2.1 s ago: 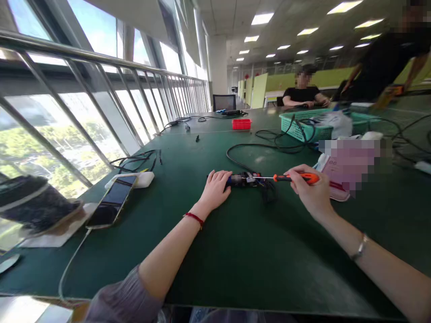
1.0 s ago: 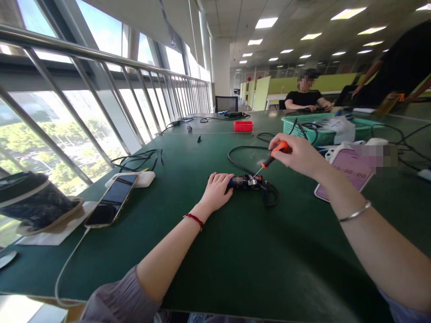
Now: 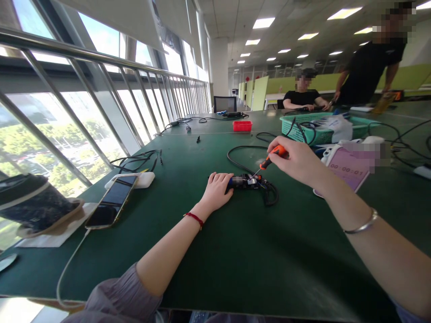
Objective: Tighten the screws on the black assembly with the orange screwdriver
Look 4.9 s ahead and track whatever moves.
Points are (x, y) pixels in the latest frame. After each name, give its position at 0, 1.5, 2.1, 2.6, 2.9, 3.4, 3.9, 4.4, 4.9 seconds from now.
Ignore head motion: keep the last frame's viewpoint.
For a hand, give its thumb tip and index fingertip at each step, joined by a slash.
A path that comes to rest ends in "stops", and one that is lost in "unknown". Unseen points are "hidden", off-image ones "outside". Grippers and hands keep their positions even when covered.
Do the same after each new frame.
orange and black screwdriver: (270, 159) (280, 177) (280, 180) (279, 174) (280, 180) (277, 172) (278, 176) stops
right hand: (269, 156)/(270, 157) (280, 173)/(286, 167) (278, 174)/(283, 170) (280, 174)/(287, 163) (277, 175)/(282, 170) (279, 176)/(286, 163) (277, 176)/(283, 166) stops

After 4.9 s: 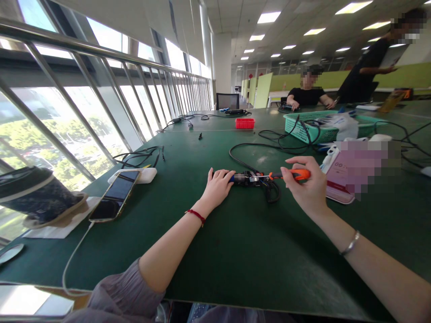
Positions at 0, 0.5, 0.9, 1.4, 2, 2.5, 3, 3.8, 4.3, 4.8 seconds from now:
orange and black screwdriver: (283, 176) (280, 169) (277, 174) (270, 171) (268, 170) (269, 170) (278, 166) (280, 170) (279, 170) (281, 175)
pink smartphone: (349, 172) (349, 172) (349, 172) (357, 172) stops
left hand: (232, 182)/(236, 173) (236, 181)/(237, 167) (274, 182)/(282, 167) (270, 176)/(275, 165) (269, 175)/(272, 164) (269, 176)/(274, 166) (234, 175)/(233, 166) (232, 181)/(233, 174) stops
right hand: (282, 171)/(287, 163) (281, 173)/(287, 161) (275, 177)/(284, 163) unknown

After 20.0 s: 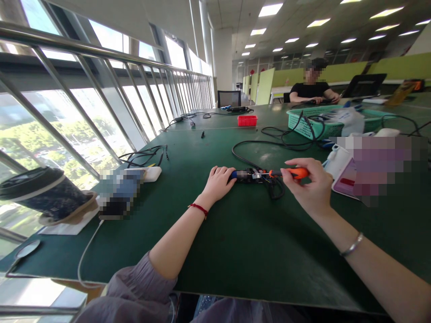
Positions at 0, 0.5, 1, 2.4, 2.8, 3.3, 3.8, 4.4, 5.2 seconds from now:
orange and black screwdriver: (282, 173) (282, 172) (282, 170) (280, 170) (281, 169) (281, 173) (287, 178) (292, 176) (291, 174)
right hand: (282, 171)/(286, 165) (282, 172)/(289, 161) (283, 172)/(290, 159) (283, 173)/(290, 158) (284, 173)/(290, 159) (283, 173)/(283, 166) (290, 172)/(284, 179) (295, 168)/(288, 175) (292, 165)/(295, 167)

